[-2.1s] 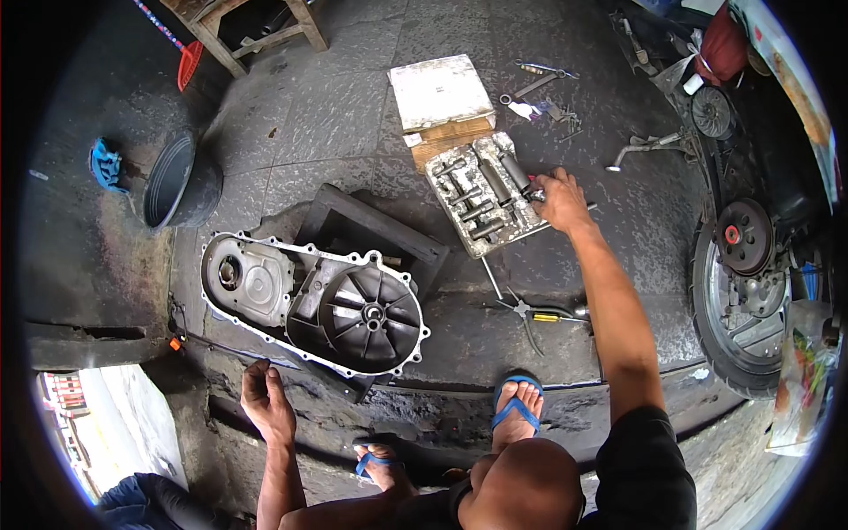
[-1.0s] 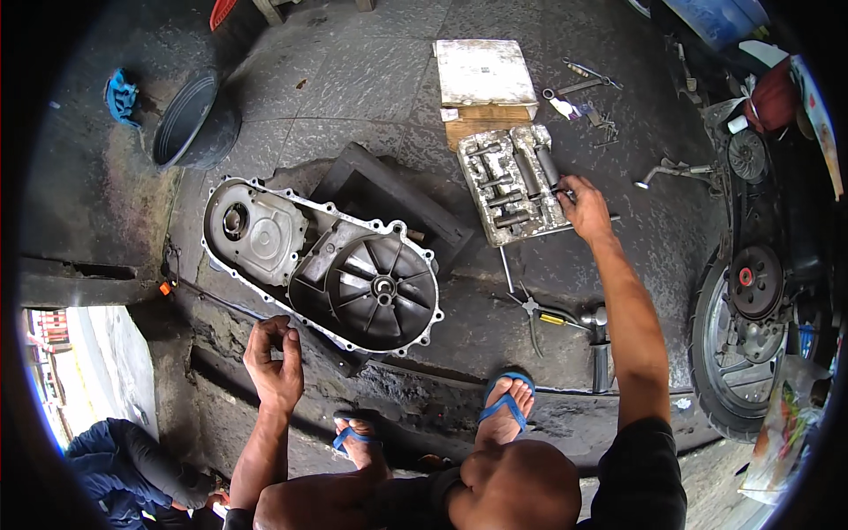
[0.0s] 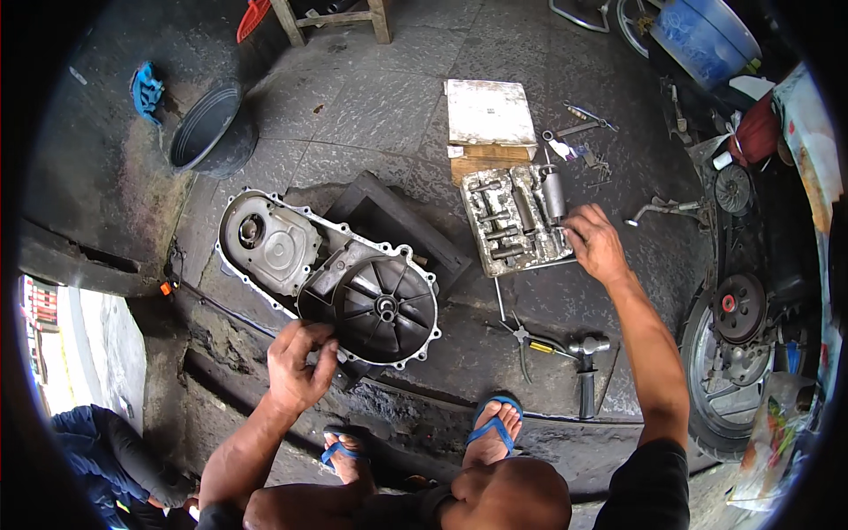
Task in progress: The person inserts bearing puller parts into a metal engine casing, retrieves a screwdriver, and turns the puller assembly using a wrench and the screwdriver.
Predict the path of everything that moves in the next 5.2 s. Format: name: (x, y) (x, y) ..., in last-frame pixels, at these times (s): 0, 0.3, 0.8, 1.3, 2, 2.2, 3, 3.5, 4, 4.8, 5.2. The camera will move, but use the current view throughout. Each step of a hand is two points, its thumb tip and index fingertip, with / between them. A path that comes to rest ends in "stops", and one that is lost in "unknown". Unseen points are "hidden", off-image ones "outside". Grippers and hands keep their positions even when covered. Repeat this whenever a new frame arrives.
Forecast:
cylindrical metal bearing puller: (554, 196) (488, 267) (430, 288) (425, 310) (461, 323) (430, 315) (423, 298) (415, 307) (408, 287) (399, 297) (405, 297)
left hand: (328, 343)/(327, 334) (436, 237)/(437, 212) (351, 242)/(397, 248) (380, 266)/(422, 278) (429, 299)/(477, 322) (428, 327)/(456, 358) (397, 309)/(411, 288) (392, 313)/(400, 297) (401, 304)/(395, 297) (393, 304)/(391, 283) (398, 305)/(393, 287)
right hand: (570, 233)/(567, 226) (530, 315)/(524, 303) (435, 312)/(482, 264) (420, 342)/(436, 296) (449, 345)/(454, 305) (428, 334)/(426, 293) (410, 322)/(403, 280) (401, 335)/(389, 295) (394, 312)/(391, 274) (381, 294)/(415, 271) (397, 295)/(431, 282)

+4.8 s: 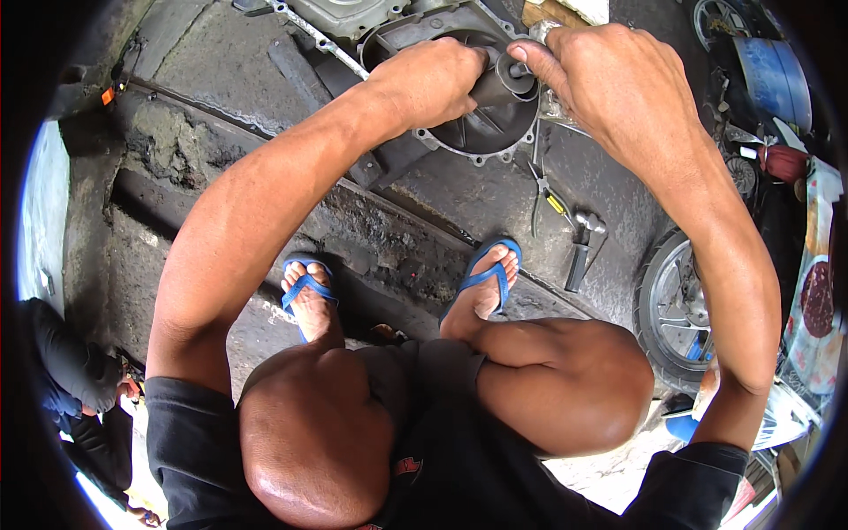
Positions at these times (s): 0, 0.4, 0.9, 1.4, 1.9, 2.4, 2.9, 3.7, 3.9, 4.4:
cylindrical metal bearing puller: (504, 82) (507, 85) (509, 83) (515, 89) (524, 91) (519, 91) (520, 95) (521, 97) (526, 91) (476, 113)
left hand: (460, 95)/(464, 72) (465, 99)/(462, 77) (468, 99)/(464, 77) (473, 105)/(468, 90) (483, 108)/(477, 86) (482, 108)/(477, 87) (480, 105)/(475, 90) (477, 106)/(481, 76) (489, 120)/(489, 70) (472, 145)/(488, 80)
right hand: (536, 60)/(580, 59) (546, 72)/(586, 79) (536, 62)/(580, 75) (545, 70)/(582, 71) (571, 96)/(596, 86) (557, 87)/(586, 76) (558, 82)/(588, 89) (557, 71)/(586, 104) (566, 79)/(591, 109) (612, 166)/(607, 179)

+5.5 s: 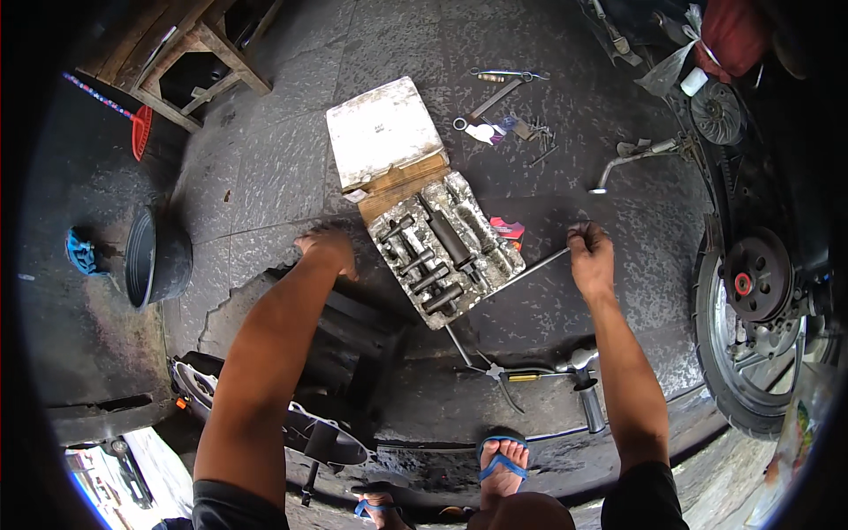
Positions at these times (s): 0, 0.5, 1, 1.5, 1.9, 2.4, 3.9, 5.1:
cylindrical metal bearing puller: (321, 443) (321, 443) (321, 443) (321, 443) (321, 443) (321, 443) (321, 443) (347, 452)
large combination wrench: (493, 99) (493, 99) (493, 99) (493, 99) (493, 99) (493, 99) (502, 433) (357, 493)
small combination wrench: (510, 73) (510, 73) (511, 75) (515, 80) (520, 80) (509, 108) (542, 324) (542, 324)
left hand: (362, 275)/(335, 238) (374, 295)/(334, 234) (380, 298)/(339, 239) (383, 297)/(342, 239) (382, 297)/(341, 239) (381, 296)/(339, 235) (262, 427)/(265, 425) (382, 499)/(389, 499)
right hand: (575, 234)/(573, 231) (507, 121)/(514, 107) (499, 91)/(505, 80) (521, 85)/(523, 79) (533, 90)/(533, 80) (523, 117)/(516, 105) (528, 402)/(530, 403) (376, 451)/(336, 430)

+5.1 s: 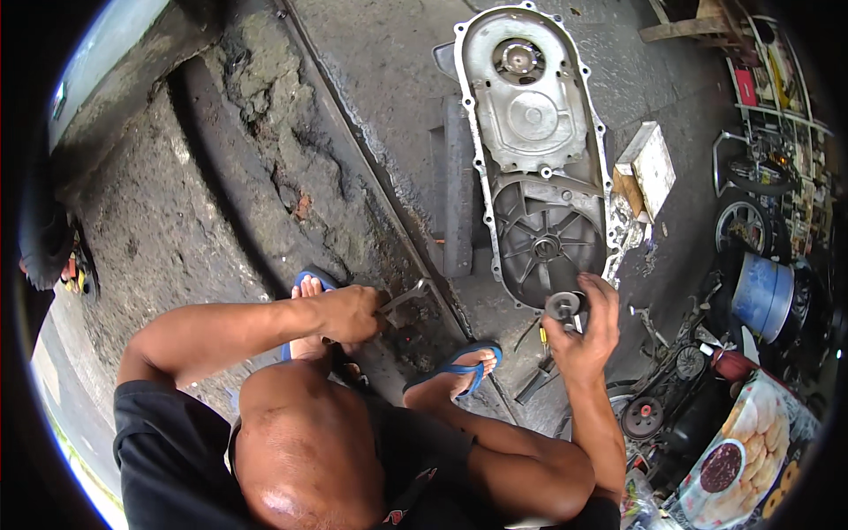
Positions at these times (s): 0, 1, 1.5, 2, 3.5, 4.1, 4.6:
cylindrical metal bearing puller: (562, 294) (585, 280) (585, 278) (585, 277) (550, 278) (550, 278) (552, 292)
large combination wrench: (394, 302) (523, 244) (545, 237) (539, 236) (481, 277) stops
yellow and black screwdriver: (542, 333) (542, 333) (542, 333) (542, 333) (530, 342) (605, 346) (559, 353)
left hand: (383, 323)/(368, 324) (507, 245)/(492, 232) (535, 233)/(515, 200) (528, 231)/(505, 205) (463, 296)/(443, 294) (469, 303)/(453, 299) (463, 307)/(450, 302)
right hand: (548, 307)/(579, 273) (582, 305)/(605, 277) (581, 303)/(605, 275) (583, 302)/(605, 272) (525, 331)/(521, 342) (553, 358)/(566, 348) (519, 320)/(556, 297)

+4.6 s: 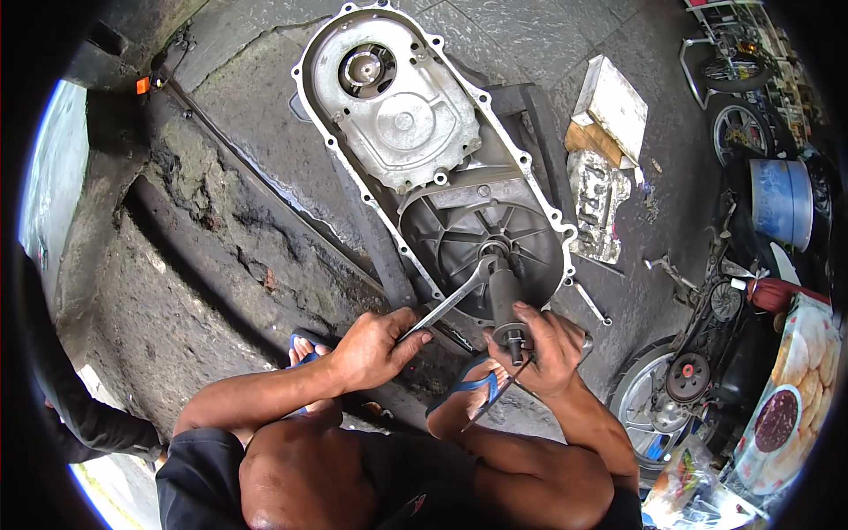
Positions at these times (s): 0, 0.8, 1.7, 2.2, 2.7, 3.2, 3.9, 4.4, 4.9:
large combination wrench: (441, 307) (441, 307) (441, 290) (442, 300) (442, 300) (444, 305) (447, 318) (457, 317) (459, 317)
yellow and black screwdriver: (510, 380) (518, 369) (523, 360) (612, 352) (588, 336) (538, 335) (513, 326) (545, 331) (510, 341)
left hand: (428, 337)/(418, 333) (426, 337)/(415, 331) (429, 312)/(415, 306) (435, 322)/(417, 322) (433, 321)/(418, 319) (436, 321)/(420, 320) (442, 336)/(433, 333) (448, 336)/(445, 335) (452, 335)/(450, 334)
right hand: (489, 336)/(516, 304) (492, 331)/(529, 294) (502, 328)/(535, 289) (614, 358)/(627, 353) (606, 348)/(629, 334) (515, 355)/(497, 378) (502, 330)/(481, 341) (544, 333)/(509, 340) (499, 378)/(530, 326)

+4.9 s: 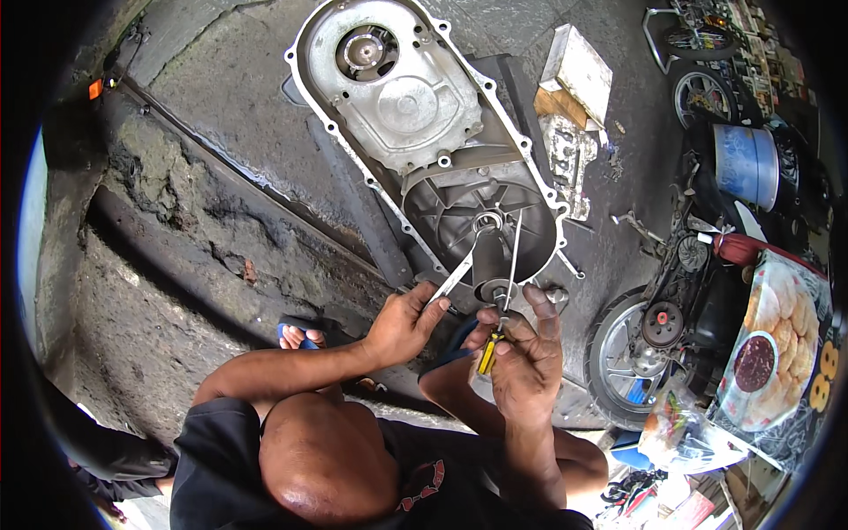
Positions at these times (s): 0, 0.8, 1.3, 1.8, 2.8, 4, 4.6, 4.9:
large combination wrench: (449, 284) (442, 281) (444, 283) (446, 280) (439, 292) (379, 324) (464, 275) (466, 276)
yellow and black screwdriver: (506, 302) (490, 285) (495, 304) (498, 298) (485, 299) hidden (536, 288) hidden
left hand: (446, 302)/(442, 302) (443, 299)/(437, 304) (445, 301)/(436, 304) (446, 296)/(444, 302) (441, 310)/(436, 316) (371, 347)/(356, 346) (436, 320)/(431, 300) (394, 323)/(379, 322)
right hand: (507, 339)/(527, 287) (474, 331)/(482, 325) (480, 340)/(489, 328) (487, 323)/(508, 270) (470, 325)/(482, 310) (503, 371)/(500, 368) (534, 288)/(540, 276) (497, 284)/(498, 276)

